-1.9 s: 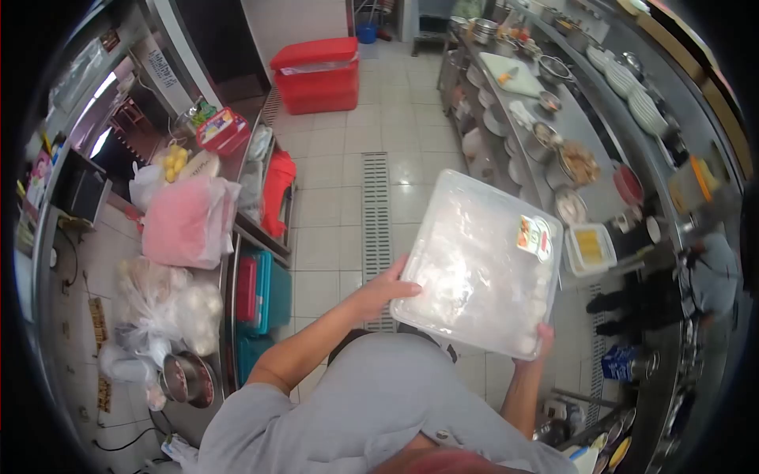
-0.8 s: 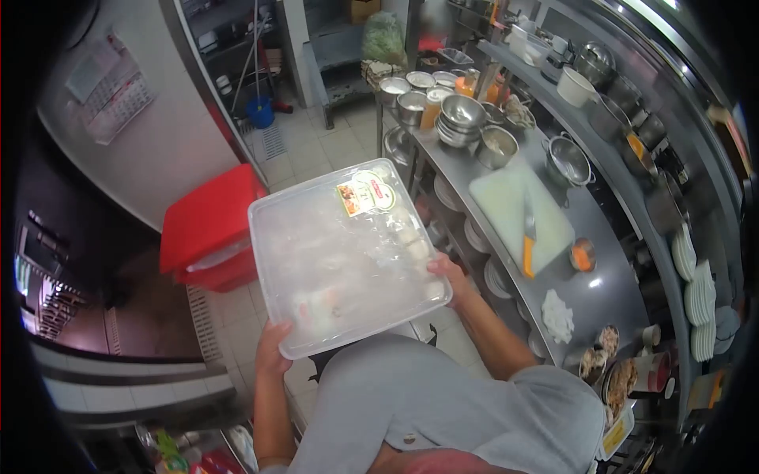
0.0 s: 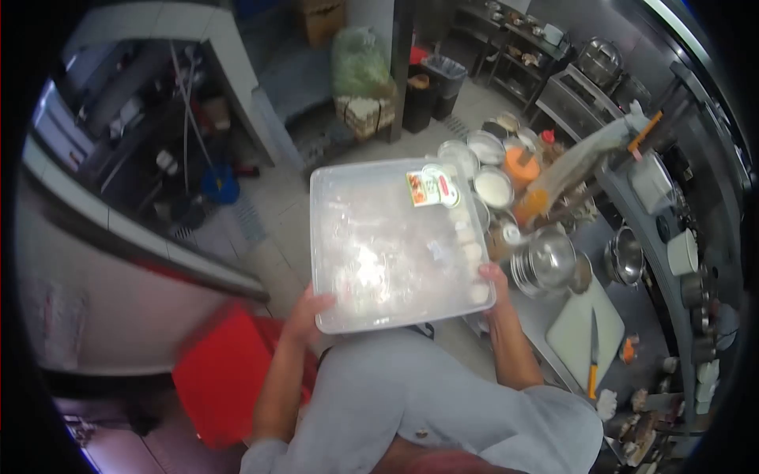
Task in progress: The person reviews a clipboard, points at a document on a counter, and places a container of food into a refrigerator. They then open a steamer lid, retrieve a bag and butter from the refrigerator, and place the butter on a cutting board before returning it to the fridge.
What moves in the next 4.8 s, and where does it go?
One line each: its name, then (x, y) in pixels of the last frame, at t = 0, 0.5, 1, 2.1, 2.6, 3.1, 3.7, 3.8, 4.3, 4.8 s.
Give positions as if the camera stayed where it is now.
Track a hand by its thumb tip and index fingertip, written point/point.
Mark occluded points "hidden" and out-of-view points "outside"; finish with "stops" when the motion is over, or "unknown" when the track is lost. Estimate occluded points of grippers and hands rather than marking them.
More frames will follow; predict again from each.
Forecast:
clear lidded plastic food container: (400, 244) (391, 139) (439, 109) (501, 52) (480, 30) (470, 17) (472, 19) stops
left hand: (330, 298)/(336, 273) (322, 108)/(335, 110) (391, 49)/(402, 57) (479, 18)/(480, 23) (474, 8)/(473, 13) outside/(465, 3) stops
right hand: (480, 275)/(460, 259) (431, 126)/(428, 130) (464, 103)/(466, 110) (523, 37)/(520, 42) (507, 17)/(502, 20) (496, 7)/(491, 10) stops

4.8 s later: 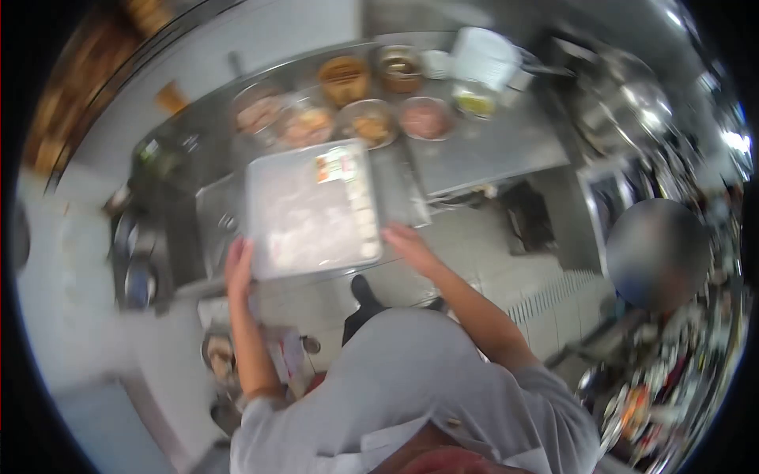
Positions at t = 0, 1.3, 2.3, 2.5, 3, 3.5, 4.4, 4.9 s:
clear lidded plastic food container: (312, 209) (327, 197) stops
left hand: (250, 243)/(246, 237) (200, 138)/(200, 133) (352, 106)/(352, 95) (466, 148)/(474, 134) (602, 290)/(604, 283) (634, 289)/(631, 280) (483, 249)/(476, 257) (480, 238)/(474, 245)
right hand: (388, 233)/(391, 226) (427, 370)/(431, 375) (446, 389)/(441, 395) (470, 394)/(467, 396) (509, 397)/(504, 401) (579, 358)/(577, 361) (661, 77)/(662, 79) (671, 71)/(671, 70)

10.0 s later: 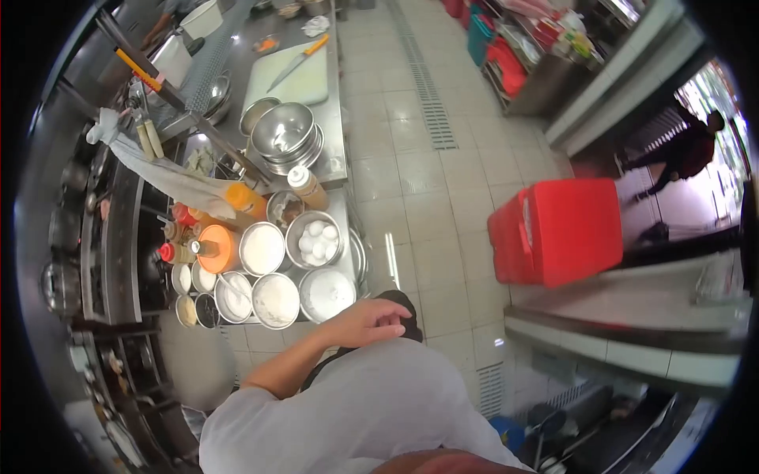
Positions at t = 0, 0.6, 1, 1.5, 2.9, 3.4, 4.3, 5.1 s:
left hand: (398, 329)/(406, 317) (506, 134)/(511, 146) (485, 46)/(487, 52) (373, 18)/(367, 16) (286, 9)/(285, 14) outside outside outside
right hand: (452, 380)/(453, 378) (516, 159)/(505, 157) (479, 54)/(477, 51) (457, 50)/(458, 47) (406, 11)/(411, 12) outside outside outside

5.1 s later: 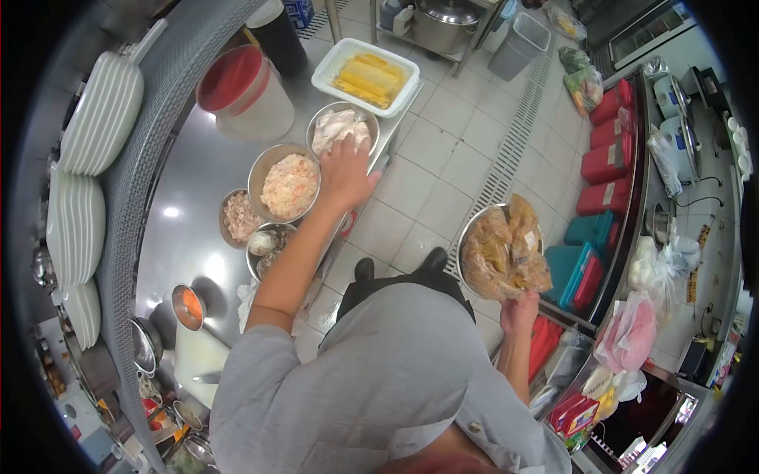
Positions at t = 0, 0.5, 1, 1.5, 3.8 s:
steel bowl of bagged brown food: (503, 251) (575, 207) (616, 134) (643, 106) (610, 3)
left hand: (377, 177)/(369, 145) (545, 169)/(551, 143) (583, 77)/(581, 69) (613, 31)/(612, 28) outside
right hand: (513, 285)/(519, 268) (582, 238)/(583, 225) (623, 157)/(623, 150) (645, 120)/(646, 120) (606, 3)/(609, 6)

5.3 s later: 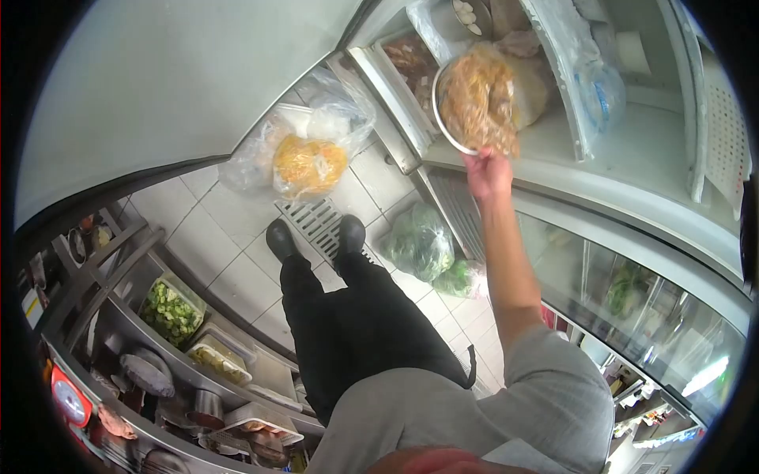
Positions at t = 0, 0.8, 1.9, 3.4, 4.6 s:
steel bowl of bagged brown food: (478, 101) (499, 34) (497, 17) stops
solid refrigerator door: (178, 83) (191, 85) (160, 51) hidden hidden
small clear bag with blue packet: (599, 97) (599, 97) (599, 97) (599, 97) (524, 218)
right hand: (482, 147)/(484, 148) (489, 37)/(481, 31) (402, 212)/(401, 214) (581, 286)/(587, 268) (667, 281)/(663, 274)

